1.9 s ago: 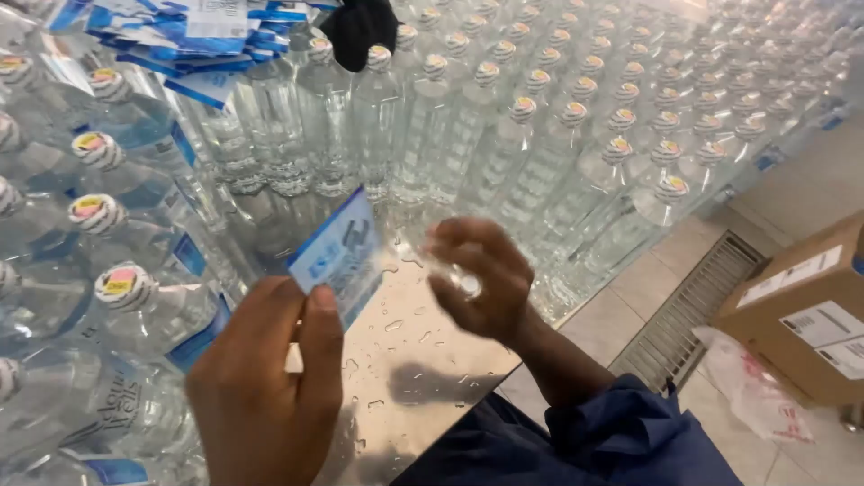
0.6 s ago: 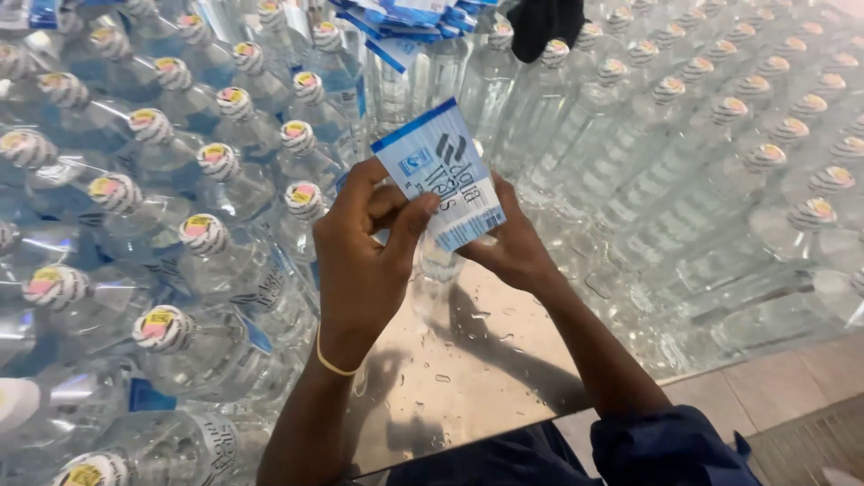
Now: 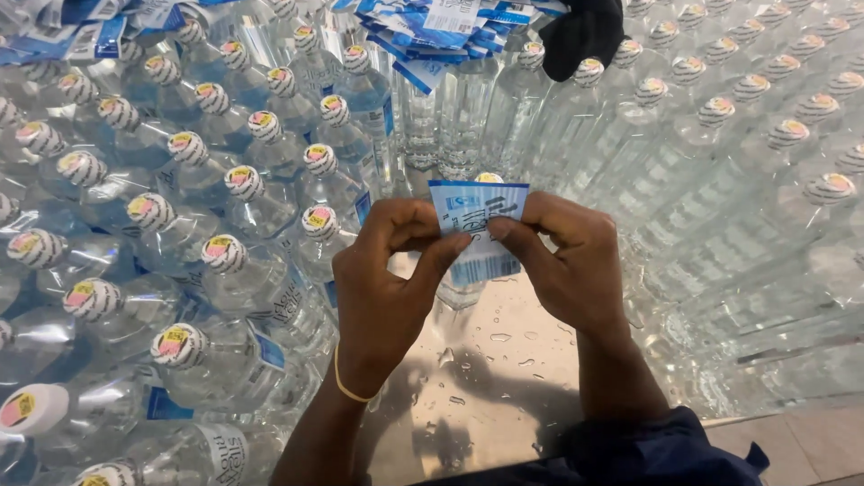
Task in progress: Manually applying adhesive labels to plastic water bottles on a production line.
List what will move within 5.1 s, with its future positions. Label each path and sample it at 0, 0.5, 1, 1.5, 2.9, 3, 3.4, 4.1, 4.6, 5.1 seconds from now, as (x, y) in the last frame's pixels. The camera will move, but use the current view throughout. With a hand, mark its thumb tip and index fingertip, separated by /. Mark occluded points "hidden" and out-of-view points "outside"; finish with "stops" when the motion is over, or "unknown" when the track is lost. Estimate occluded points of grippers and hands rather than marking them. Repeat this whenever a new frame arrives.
blue and white sleeve label: (479, 227) (480, 218) (469, 234) (466, 224) (473, 225) (472, 227) (497, 243) (482, 230) (515, 243) (565, 145)
left hand: (462, 239)/(431, 222) (456, 231)/(447, 229) (446, 221)/(447, 242) (434, 208)/(440, 213) (409, 221)/(412, 213) (407, 224)/(410, 218) (422, 217)/(432, 177) (423, 267)/(410, 177) (483, 293)/(491, 209) (448, 219)/(458, 177)
right hand: (496, 222)/(505, 239) (490, 218)/(487, 221) (493, 207)/(493, 239) (467, 230)/(498, 241) (544, 216)/(530, 217) (538, 212)/(527, 211) (560, 205)/(548, 201) (539, 195)/(498, 195) (541, 247)/(548, 254) (580, 146)/(580, 155)

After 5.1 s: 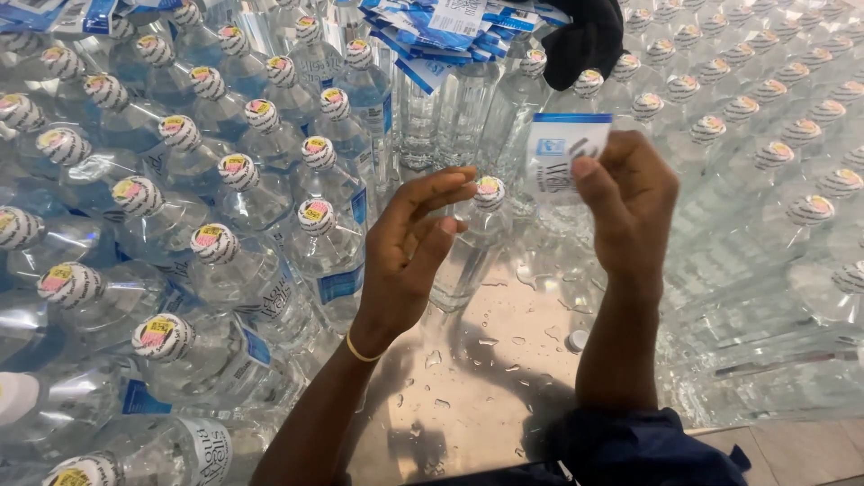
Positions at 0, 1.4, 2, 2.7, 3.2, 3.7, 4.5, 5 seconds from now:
blue and white sleeve label: (567, 155) (482, 215) (479, 218) (488, 218) (481, 217) (476, 212) (484, 214) (484, 220)
left hand: (451, 221)/(462, 180) (451, 199)/(466, 204) (440, 199)/(463, 201) (461, 199)/(465, 214) (436, 199)/(470, 166) (493, 249)/(435, 139) (486, 242)/(443, 157) (485, 250)/(444, 167)
right hand: (583, 157)/(580, 166) (529, 190)/(512, 197) (518, 185)/(507, 199) (513, 202)/(520, 209) (514, 201)/(509, 208) (533, 195)/(521, 189) (509, 265)/(497, 142) (501, 261)/(495, 147)

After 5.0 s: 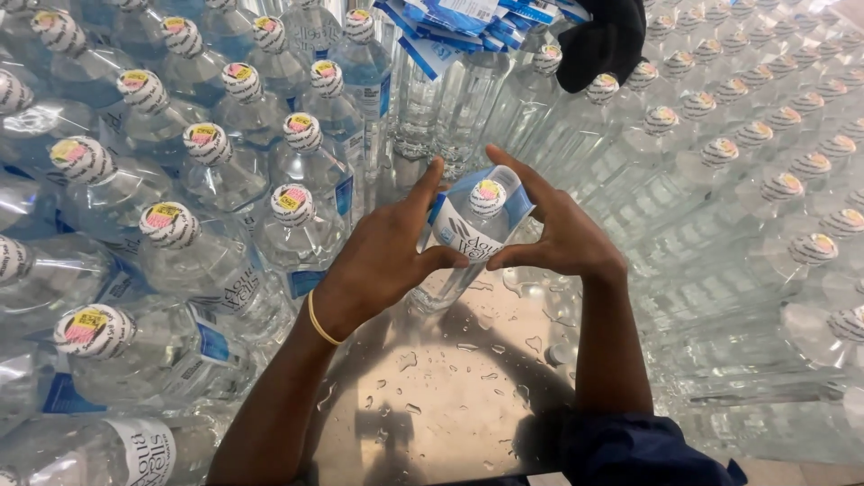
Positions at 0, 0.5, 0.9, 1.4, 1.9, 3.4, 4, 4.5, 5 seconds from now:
blue and white sleeve label: (475, 225) (477, 224) (482, 225) (484, 223) (484, 226) (463, 204) stops
clear plastic water bottle: (459, 250) (459, 250) (459, 250) (459, 250) (459, 250) (453, 223) stops
left hand: (473, 260)/(437, 163) (476, 260)/(448, 191) (489, 261)/(444, 181) (506, 261)/(443, 165) (501, 268)/(446, 167) (478, 234)/(419, 145) (477, 237)/(421, 146) stops
right hand: (489, 271)/(495, 146) (493, 268)/(496, 145) (509, 265)/(514, 136) (503, 270)/(507, 144) (499, 273)/(501, 151) (468, 239)/(483, 145) (467, 239)/(476, 158) (465, 240)/(472, 172) (465, 240)/(472, 174)

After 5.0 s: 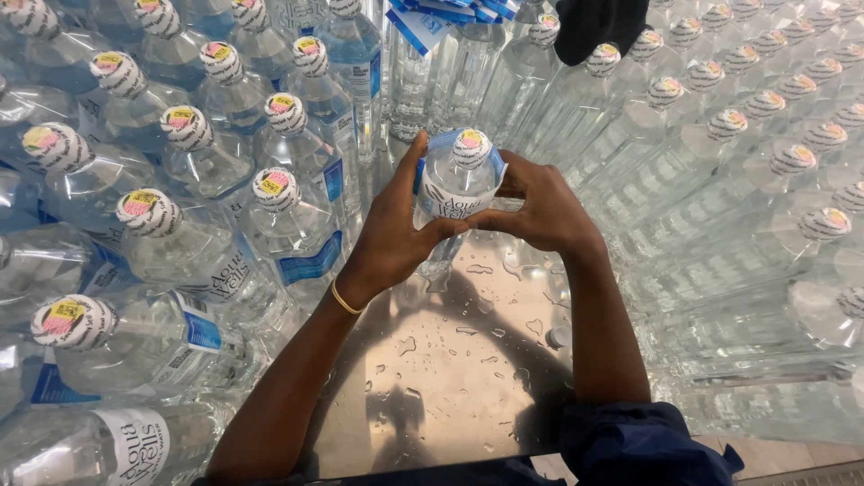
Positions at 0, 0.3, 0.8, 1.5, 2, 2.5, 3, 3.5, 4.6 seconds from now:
blue and white sleeve label: (459, 192) (458, 195) (458, 196) (460, 192) (462, 196) (461, 199) (463, 198) (461, 198) (463, 216)
left hand: (471, 223)/(420, 130) (472, 224)/(420, 132) (473, 226)/(420, 134) (424, 193)/(410, 129) (427, 201)/(417, 135) (511, 218)/(402, 125) (505, 196)/(392, 115) (503, 200)/(406, 119) (496, 239)/(454, 130)
right hand: (462, 224)/(469, 155) (464, 225)/(470, 157) (465, 226)/(470, 158) (444, 233)/(495, 95) (436, 230)/(489, 108) (577, 166)/(521, 91) (585, 175)/(514, 94) (543, 189)/(502, 112) (489, 229)/(469, 178)

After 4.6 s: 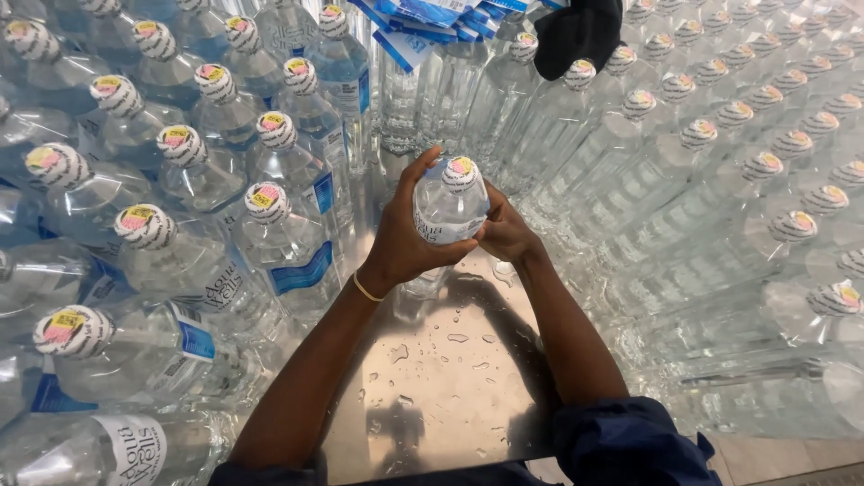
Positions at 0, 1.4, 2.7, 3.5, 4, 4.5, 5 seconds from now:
blue and white sleeve label: (447, 223) (457, 204) (447, 211) (453, 212) (453, 215) stops
left hand: (478, 244)/(434, 140) (414, 191)/(418, 175) (450, 233)/(430, 157) (443, 229)/(432, 162) (452, 236)/(432, 160) (457, 247)/(433, 167) (473, 245)/(419, 162)
right hand: (473, 235)/(453, 187) (432, 233)/(477, 128) (452, 242)/(455, 155) (463, 234)/(459, 163) (465, 236)/(462, 168) (462, 245)/(455, 188) (476, 234)/(475, 161)

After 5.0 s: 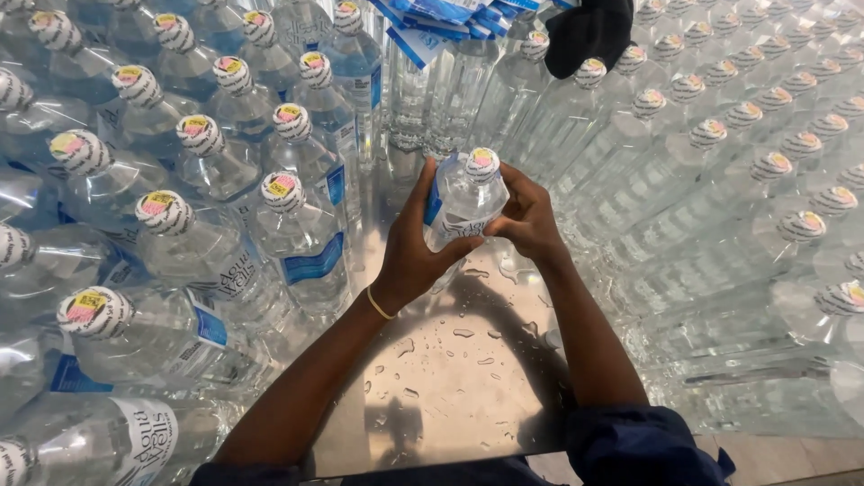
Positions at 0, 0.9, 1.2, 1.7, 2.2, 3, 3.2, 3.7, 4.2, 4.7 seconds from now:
blue and white sleeve label: (462, 216) (459, 220) (460, 220) (458, 219) (456, 222) (443, 229) (445, 232) (451, 233) stops
left hand: (481, 241)/(430, 157) (483, 251)/(443, 169) (481, 250)/(438, 171) (462, 244)/(433, 173) (471, 251)/(437, 182) (482, 248)/(427, 175) (480, 248)/(432, 178) (483, 253)/(430, 187) stops
right hand: (483, 231)/(484, 158) (477, 240)/(481, 177) (477, 240)/(478, 181) (476, 235)/(473, 183) (472, 241)/(473, 191) (486, 224)/(445, 193) (475, 230)/(449, 202) (493, 232)/(449, 192) (497, 233)/(449, 195) (493, 236)/(450, 200)

